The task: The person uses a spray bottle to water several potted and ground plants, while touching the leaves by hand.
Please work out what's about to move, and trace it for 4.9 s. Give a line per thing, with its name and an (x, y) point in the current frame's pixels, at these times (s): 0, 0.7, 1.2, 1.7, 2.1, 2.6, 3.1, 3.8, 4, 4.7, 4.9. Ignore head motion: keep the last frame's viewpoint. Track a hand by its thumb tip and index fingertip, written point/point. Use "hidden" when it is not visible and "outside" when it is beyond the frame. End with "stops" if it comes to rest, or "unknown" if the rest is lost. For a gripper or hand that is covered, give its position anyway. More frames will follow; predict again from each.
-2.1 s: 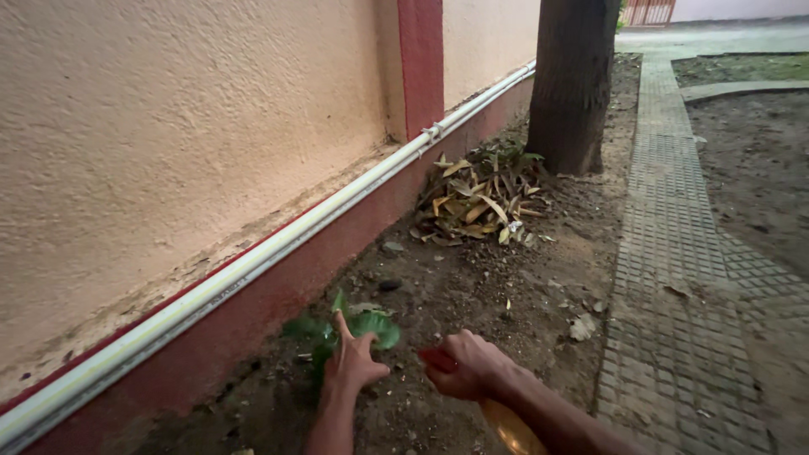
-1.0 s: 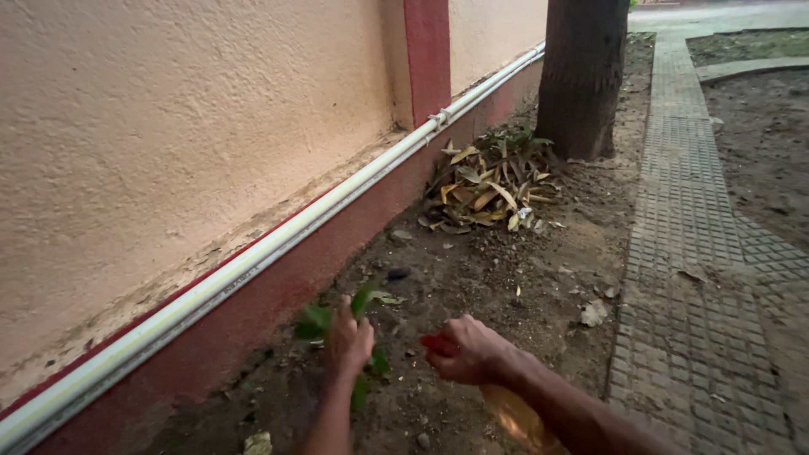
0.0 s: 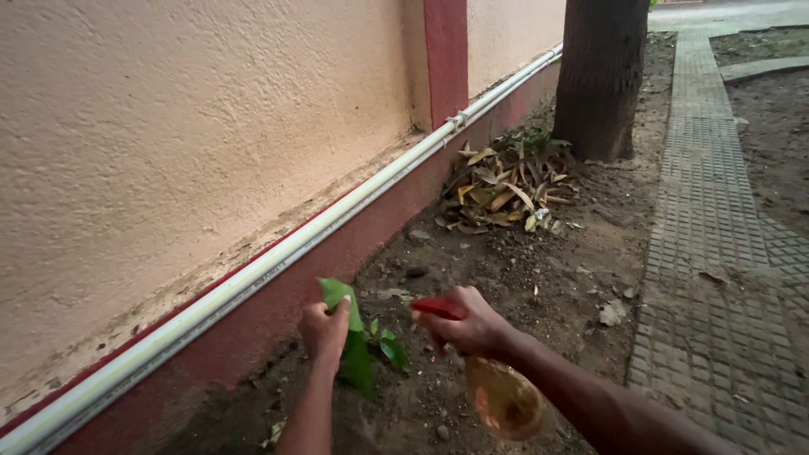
amber spray bottle with red trigger head: (494, 377) (511, 378) (524, 383) (528, 388) (528, 351) outside hidden hidden hidden hidden hidden
left hand: (346, 298)/(337, 324) (350, 298)/(345, 319) (370, 302)/(353, 316) (381, 303)/(363, 307) (387, 279)/(368, 277) (500, 45)/(463, 56) outside unknown
right hand: (420, 316)/(431, 339) (427, 322)/(448, 343) (434, 332)/(453, 338) (446, 342)/(441, 333) (454, 289)/(467, 289) outside unknown

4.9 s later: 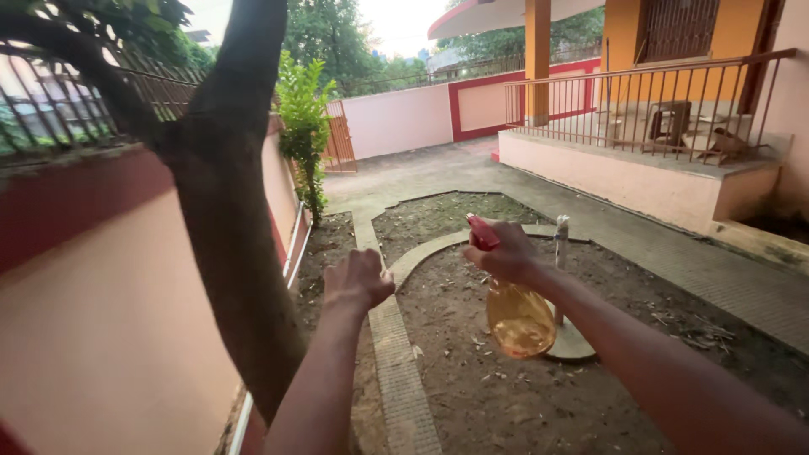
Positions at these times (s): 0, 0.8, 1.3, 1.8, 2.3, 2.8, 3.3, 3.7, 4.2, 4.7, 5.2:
amber spray bottle with red trigger head: (514, 302) (489, 212) (472, 179) (468, 157) (449, 143) (429, 138) (416, 131) (403, 130) (374, 133) (362, 127) (370, 123)
left hand: (391, 275)/(374, 273) (407, 199)/(400, 200) (408, 175)/(404, 179) (413, 157)/(407, 156) (407, 142)/(402, 143) (386, 137)/(382, 138) (374, 132)/(371, 135) (356, 129)/(352, 131) (333, 129)/(329, 130) (327, 127)/(324, 128) (339, 125)/(336, 126)
right hand: (466, 251)/(478, 250) (461, 184)/(464, 186) (452, 159)/(455, 160) (450, 140)/(452, 141) (435, 129)/(436, 129) (416, 126)/(418, 128) (405, 121)/(406, 122) (392, 121)/(393, 123) (364, 124)/(363, 126) (353, 119)/(353, 122) (361, 118)/(361, 120)

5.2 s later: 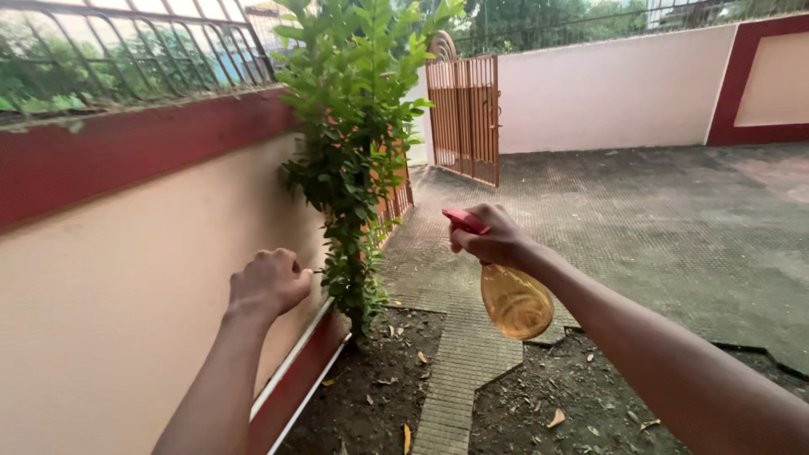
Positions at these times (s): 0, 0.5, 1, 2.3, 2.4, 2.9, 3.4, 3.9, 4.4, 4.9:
amber spray bottle with red trigger head: (509, 284) (511, 225) (500, 180) (441, 132) (438, 131) (427, 127) (413, 134) (404, 143) (400, 142) (416, 134)
left hand: (306, 274)/(295, 274) (373, 210)/(363, 212) (385, 177)/(378, 179) (389, 132)/(373, 130) (386, 132)/(370, 130) (380, 137)/(367, 139) (386, 127)/(378, 133) (378, 141)/(375, 150) (385, 132)/(382, 143) (407, 122)/(403, 133)
right hand: (459, 238)/(459, 247) (473, 195)/(473, 200) (473, 159)/(471, 163) (423, 112)/(420, 122) (420, 111)/(417, 122) (409, 113)/(407, 123) (397, 126)/(395, 128) (393, 135)/(389, 141) (391, 133)/(383, 134) (410, 122)/(409, 131)

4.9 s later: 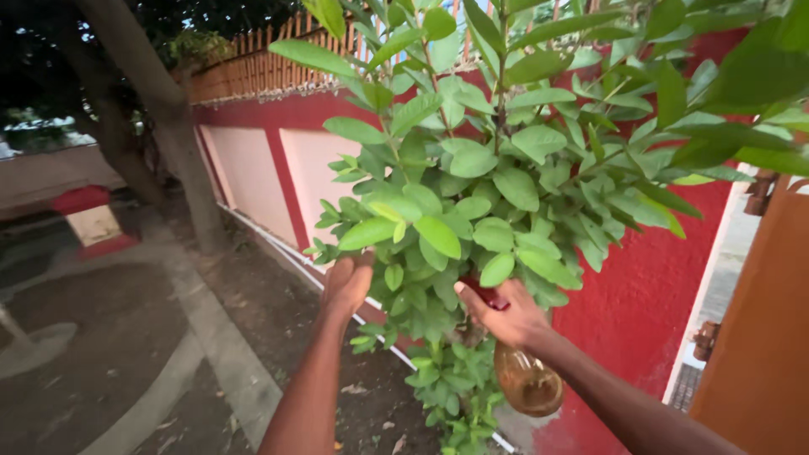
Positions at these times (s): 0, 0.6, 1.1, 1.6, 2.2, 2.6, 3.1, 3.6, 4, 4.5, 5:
amber spray bottle with red trigger head: (522, 363) (507, 379) (515, 398) (599, 364) (706, 310) outside outside outside outside outside outside
left hand: (370, 250)/(364, 259) (387, 291)/(367, 281) (395, 303)/(383, 297) (447, 289)/(430, 273) (492, 189)/(479, 211) (706, 127)/(588, 111) (729, 123)/(634, 114) (694, 153)/(640, 134) (672, 156)/(636, 162) (698, 148)/(666, 166) (687, 146)/(657, 158)
right hand: (459, 289)/(472, 309) (449, 297)/(461, 328) (463, 308)/(473, 343) (543, 287)/(548, 315) (657, 233)/(642, 261) (805, 151)/(760, 199) outside outside outside outside outside

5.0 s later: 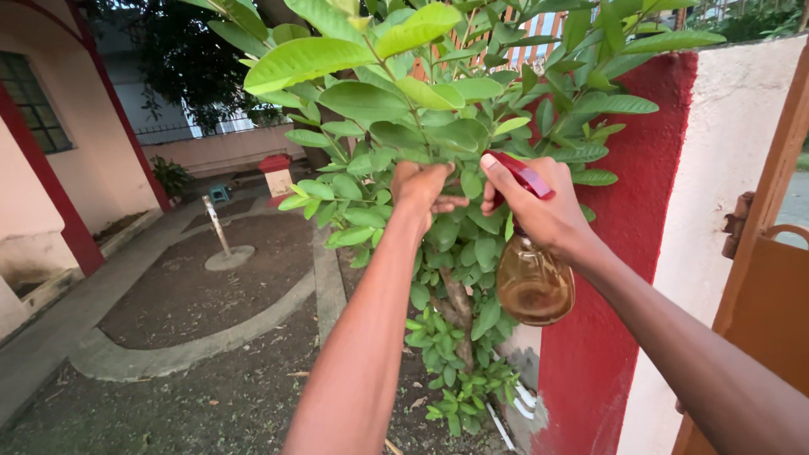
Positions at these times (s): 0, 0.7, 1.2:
amber spray bottle with red trigger head: (533, 255) (551, 270) (560, 279)
left hand: (450, 163)/(449, 170) (436, 172)/(442, 181) (436, 177)/(438, 186)
right hand: (488, 161)/(490, 202) (506, 174)/(507, 216) (515, 177)/(514, 224)

